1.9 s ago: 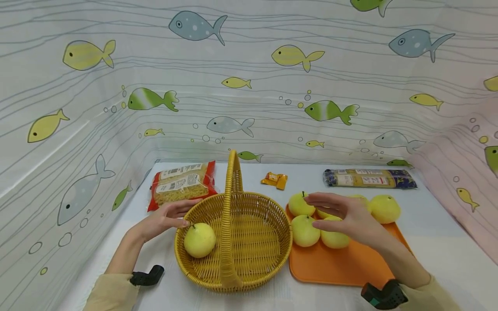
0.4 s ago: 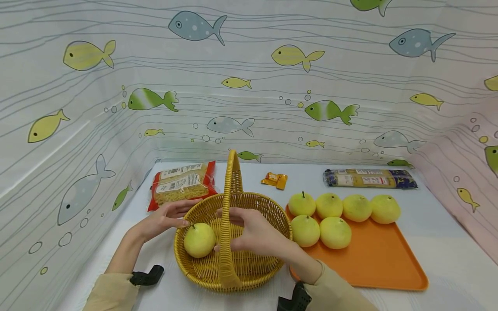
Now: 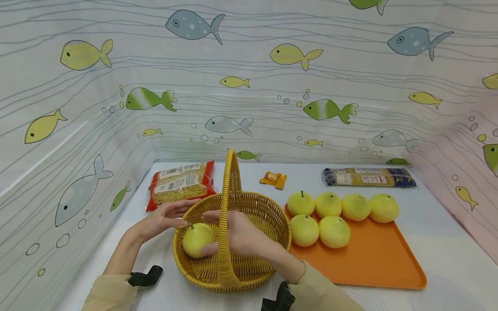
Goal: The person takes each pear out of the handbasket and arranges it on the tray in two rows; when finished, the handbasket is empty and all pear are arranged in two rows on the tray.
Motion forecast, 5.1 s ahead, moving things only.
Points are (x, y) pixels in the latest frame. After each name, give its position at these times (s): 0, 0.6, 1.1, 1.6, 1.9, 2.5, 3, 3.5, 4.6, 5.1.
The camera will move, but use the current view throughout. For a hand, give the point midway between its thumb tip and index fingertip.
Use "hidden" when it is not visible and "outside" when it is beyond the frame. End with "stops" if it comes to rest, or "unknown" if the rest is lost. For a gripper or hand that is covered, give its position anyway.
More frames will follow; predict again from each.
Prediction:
yellow pear: (198, 240) (198, 240) (198, 240) (198, 247) (200, 253) (202, 257) (204, 260) (204, 259) (212, 262) (220, 253)
right hand: (196, 232) (194, 236) (196, 240) (196, 245) (194, 251) (196, 255) (198, 258) (197, 259) (205, 267) (217, 258)

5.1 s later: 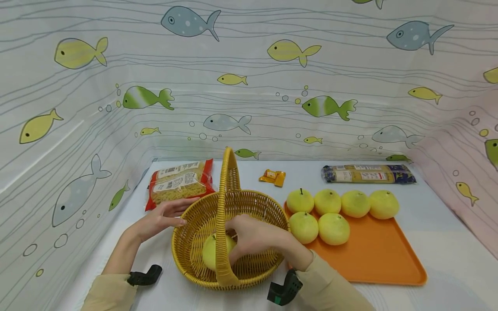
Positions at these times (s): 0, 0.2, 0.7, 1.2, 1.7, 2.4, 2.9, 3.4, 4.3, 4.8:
yellow pear: (219, 251) (223, 246) (233, 231) (246, 219) (253, 214) (261, 209) (263, 211) (278, 210) (319, 208) (329, 206)
right hand: (216, 257) (217, 251) (224, 232) (237, 219) (245, 211) (254, 206) (257, 206) (274, 207) (314, 205) (326, 202)

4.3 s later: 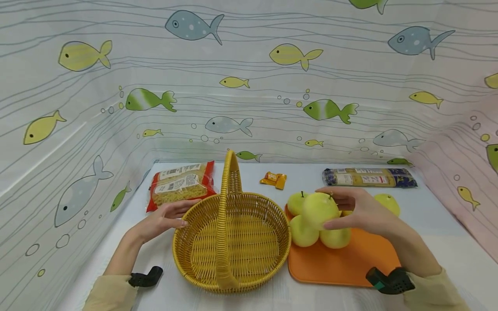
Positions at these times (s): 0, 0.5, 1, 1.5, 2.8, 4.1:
yellow pear: (321, 211) (331, 209) (344, 207) (356, 206) (368, 233) (370, 239)
right hand: (316, 208) (327, 205) (339, 202) (353, 203) (365, 228) (367, 236)

